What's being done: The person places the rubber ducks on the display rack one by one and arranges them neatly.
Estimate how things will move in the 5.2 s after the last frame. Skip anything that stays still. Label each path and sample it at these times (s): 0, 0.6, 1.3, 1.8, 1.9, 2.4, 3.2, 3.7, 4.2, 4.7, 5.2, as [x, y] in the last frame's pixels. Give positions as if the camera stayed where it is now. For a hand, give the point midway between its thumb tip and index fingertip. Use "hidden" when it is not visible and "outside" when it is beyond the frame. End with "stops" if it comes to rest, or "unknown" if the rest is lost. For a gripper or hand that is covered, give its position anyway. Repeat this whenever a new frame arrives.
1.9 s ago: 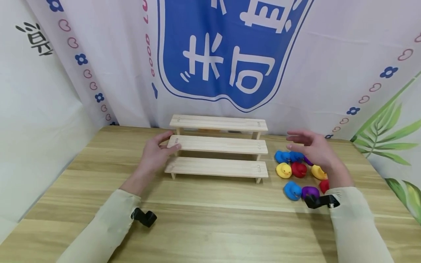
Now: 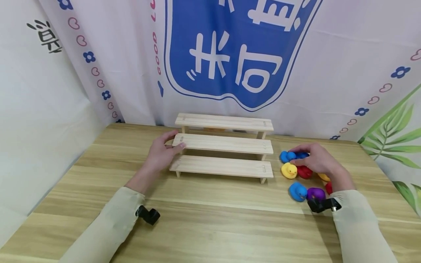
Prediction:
blue rubber duck: [287, 157] [287, 154] [291, 146] [294, 140] [295, 138] [294, 134] [292, 130] [290, 125] [284, 122] [274, 119] [264, 117]
right hand: [282, 156] [282, 152] [286, 143] [288, 136] [289, 135] [289, 131] [287, 127] [285, 122] [278, 118] [269, 116] [258, 115]

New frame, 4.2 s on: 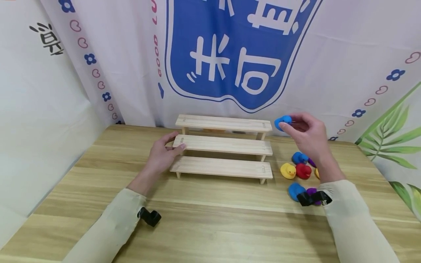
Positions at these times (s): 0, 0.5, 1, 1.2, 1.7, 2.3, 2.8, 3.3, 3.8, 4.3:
blue rubber duck: [283, 123] [273, 120] [263, 119] [259, 118] [249, 119] [240, 119] [231, 118] [221, 118] [215, 118] [206, 119]
right hand: [277, 119] [268, 117] [258, 117] [253, 117] [242, 117] [234, 117] [224, 116] [214, 117] [207, 117] [199, 117]

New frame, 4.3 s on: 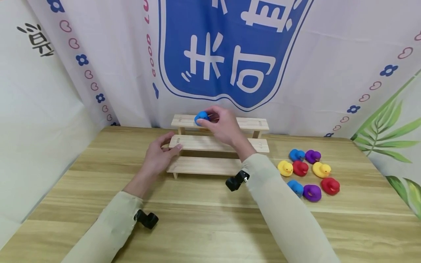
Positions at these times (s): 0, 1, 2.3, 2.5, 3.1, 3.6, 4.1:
right hand: [194, 117] [187, 116] [209, 117] [217, 117] [237, 122] [257, 125] [278, 129]

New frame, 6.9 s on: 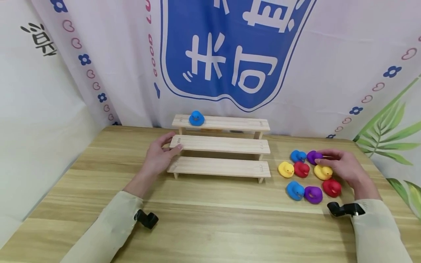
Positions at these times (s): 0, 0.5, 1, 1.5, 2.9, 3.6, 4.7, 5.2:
purple rubber duck: [314, 157] [316, 151] [314, 145] [307, 140] [288, 127] [265, 118] [235, 115] [229, 117]
right hand: [309, 155] [312, 148] [310, 141] [304, 136] [283, 124] [258, 115] [229, 112] [222, 113]

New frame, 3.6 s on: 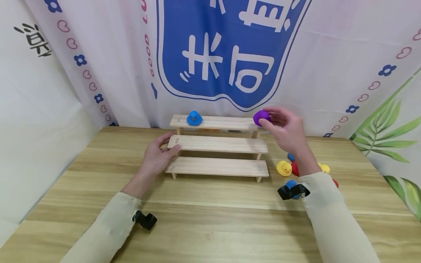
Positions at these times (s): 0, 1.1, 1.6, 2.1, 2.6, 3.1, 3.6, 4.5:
purple rubber duck: [262, 118] [233, 115] [227, 117] [223, 117] stops
right hand: [256, 115] [226, 112] [220, 113] [216, 114] [215, 115] [215, 116] [220, 114] [245, 118]

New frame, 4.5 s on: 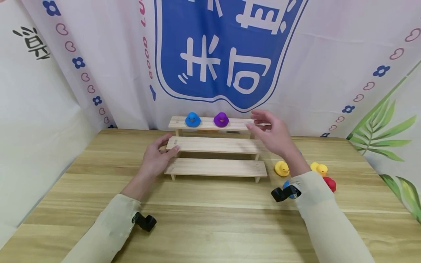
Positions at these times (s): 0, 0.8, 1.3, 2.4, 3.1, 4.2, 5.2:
blue rubber duck: [293, 155] [293, 155] [293, 155] [293, 155] [293, 155] [293, 154] [294, 141]
right hand: [243, 118] [273, 124] [288, 129] [292, 144] [289, 152] [288, 154] [288, 139]

